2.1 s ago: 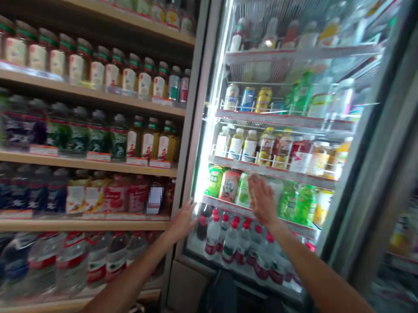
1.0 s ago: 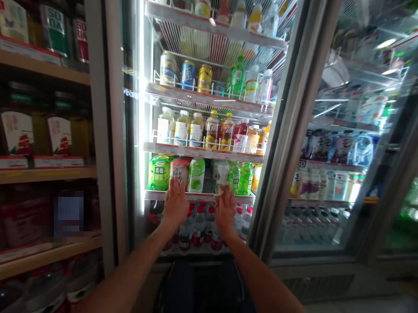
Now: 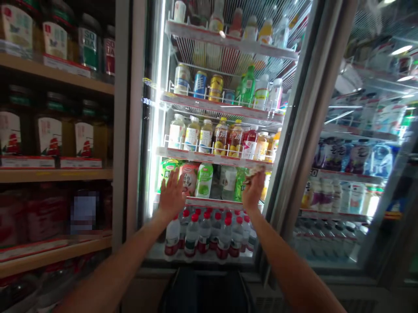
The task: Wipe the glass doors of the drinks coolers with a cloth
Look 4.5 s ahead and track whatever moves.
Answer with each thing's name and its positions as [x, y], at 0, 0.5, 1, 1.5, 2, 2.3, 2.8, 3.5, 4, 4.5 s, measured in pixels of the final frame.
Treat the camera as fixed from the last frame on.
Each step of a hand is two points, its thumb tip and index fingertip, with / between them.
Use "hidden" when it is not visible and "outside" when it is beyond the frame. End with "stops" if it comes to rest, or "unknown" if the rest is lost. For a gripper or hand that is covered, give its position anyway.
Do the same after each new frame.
small beige cleaning cloth: [254, 175] [254, 164] [250, 157] [241, 150] [212, 133] [157, 167] [160, 217] [237, 181] [258, 185] [270, 198]
left hand: [182, 193]/[185, 175] [186, 187]/[187, 170] [180, 178]/[176, 160] [172, 178]/[175, 160] [152, 177]/[156, 160] [133, 183]/[134, 165] [134, 201]/[139, 184] [201, 221]/[211, 206] [207, 225]/[217, 209] [203, 228]/[212, 213]
right hand: [246, 185]/[245, 171] [250, 173]/[252, 161] [244, 168]/[248, 154] [238, 158]/[241, 146] [207, 144]/[206, 130] [162, 174]/[147, 165] [162, 222]/[152, 218] [235, 194]/[234, 181] [255, 195]/[255, 181] [265, 206]/[270, 193]

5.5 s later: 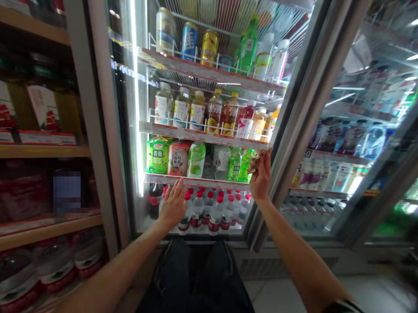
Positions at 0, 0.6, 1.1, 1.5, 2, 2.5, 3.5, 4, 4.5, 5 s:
small beige cleaning cloth: [259, 163] [216, 188] [231, 178] [219, 174] [227, 162] [232, 150] hidden hidden [176, 122] [219, 132]
left hand: [181, 201]/[187, 185] [173, 212]/[179, 196] [174, 192]/[179, 178] [173, 173]/[180, 159] [166, 170]/[176, 153] [179, 173]/[179, 154] [190, 171]/[194, 157] unknown
right hand: [263, 172]/[265, 156] [221, 194]/[211, 187] [232, 187]/[226, 176] [227, 182]/[218, 173] [232, 168]/[227, 158] [226, 161]/[227, 148] unknown

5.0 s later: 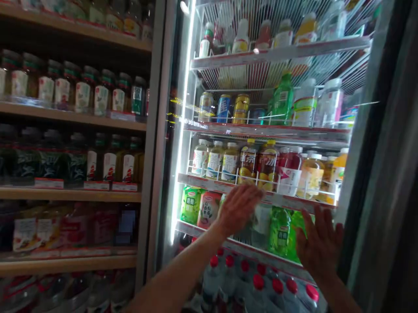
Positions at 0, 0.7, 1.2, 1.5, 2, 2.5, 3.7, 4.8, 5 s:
small beige cleaning cloth: [251, 193] [171, 164] [189, 168] [223, 204] [238, 188] [254, 186] [217, 169] [174, 180] [229, 207]
left hand: [246, 205]/[255, 192] [184, 174]/[179, 159] [191, 186]/[192, 173] [211, 219]/[223, 206] [233, 204]/[243, 193] [245, 198]/[261, 188] [219, 182]/[227, 169] [189, 192]/[183, 176] [221, 219]/[231, 209]
right hand: [296, 227]/[303, 211] [296, 227]/[303, 210] [298, 236]/[308, 211] unknown

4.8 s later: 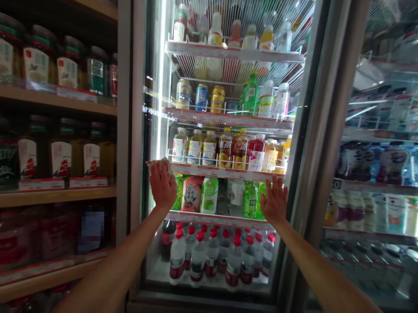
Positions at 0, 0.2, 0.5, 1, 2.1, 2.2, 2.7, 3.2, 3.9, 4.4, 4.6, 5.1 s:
small beige cleaning cloth: [159, 167] [213, 186] [162, 169] [213, 174] [267, 139] [235, 142] [212, 136] [175, 127] [176, 179] [254, 178] [262, 208] [276, 226]
left hand: [175, 177]/[168, 162] [207, 197]/[216, 186] [176, 180]/[168, 165] [213, 187]/[205, 166] [185, 165]/[171, 146] [185, 166]/[171, 146] [182, 167]/[171, 148] [160, 183]/[155, 166] [147, 215]/[152, 198] [189, 219]/[195, 200] [195, 222]/[198, 203] [199, 225]/[200, 205]
right hand: [261, 193]/[268, 180] [261, 193]/[268, 180] [262, 193]/[269, 180] [215, 183]/[214, 168] [248, 150]/[248, 136] [231, 157]/[227, 144] [209, 152]/[204, 138] [175, 143]/[168, 131] [182, 192]/[169, 184] [248, 194]/[242, 183] [261, 219]/[252, 207] [273, 232]/[270, 217]

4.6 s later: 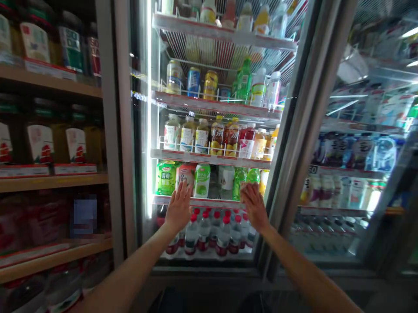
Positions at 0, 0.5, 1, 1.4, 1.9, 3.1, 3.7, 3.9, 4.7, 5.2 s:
small beige cleaning cloth: [249, 190] [260, 206] [226, 213] [211, 198] [193, 215] [153, 183] [162, 179] [186, 167] [224, 165] [230, 179]
left hand: [188, 204]/[191, 187] [192, 207]/[193, 190] [187, 214]/[192, 198] [176, 223]/[180, 204] [167, 226]/[170, 207] [134, 210]/[133, 189] [138, 200]/[137, 181] [152, 196]/[152, 177] [193, 186]/[198, 169] [200, 189]/[206, 173]
right hand: [248, 200]/[240, 190] [258, 211]/[256, 198] [232, 218]/[223, 210] [216, 209]/[206, 201] [200, 218]/[190, 214] [158, 198]/[148, 189] [165, 190]/[156, 183] [186, 182]/[177, 173] [222, 179]/[216, 167] [235, 186]/[226, 177]

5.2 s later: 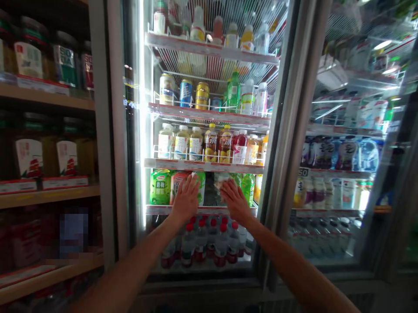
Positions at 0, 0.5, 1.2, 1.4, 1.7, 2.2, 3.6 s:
small beige cleaning cloth: [224, 186] [243, 192] [258, 174] [238, 177] [223, 178] [229, 171] [227, 163]
left hand: [195, 198]/[200, 181] [204, 200]/[209, 184] [192, 193]/[195, 176] [190, 189]/[189, 172] [187, 187]/[185, 170] stops
right hand: [230, 193]/[220, 184] [246, 198]/[239, 187] [250, 184]/[249, 171] [240, 186]/[235, 174] [231, 186]/[223, 175] [232, 179]/[225, 168] [228, 173]/[222, 162]

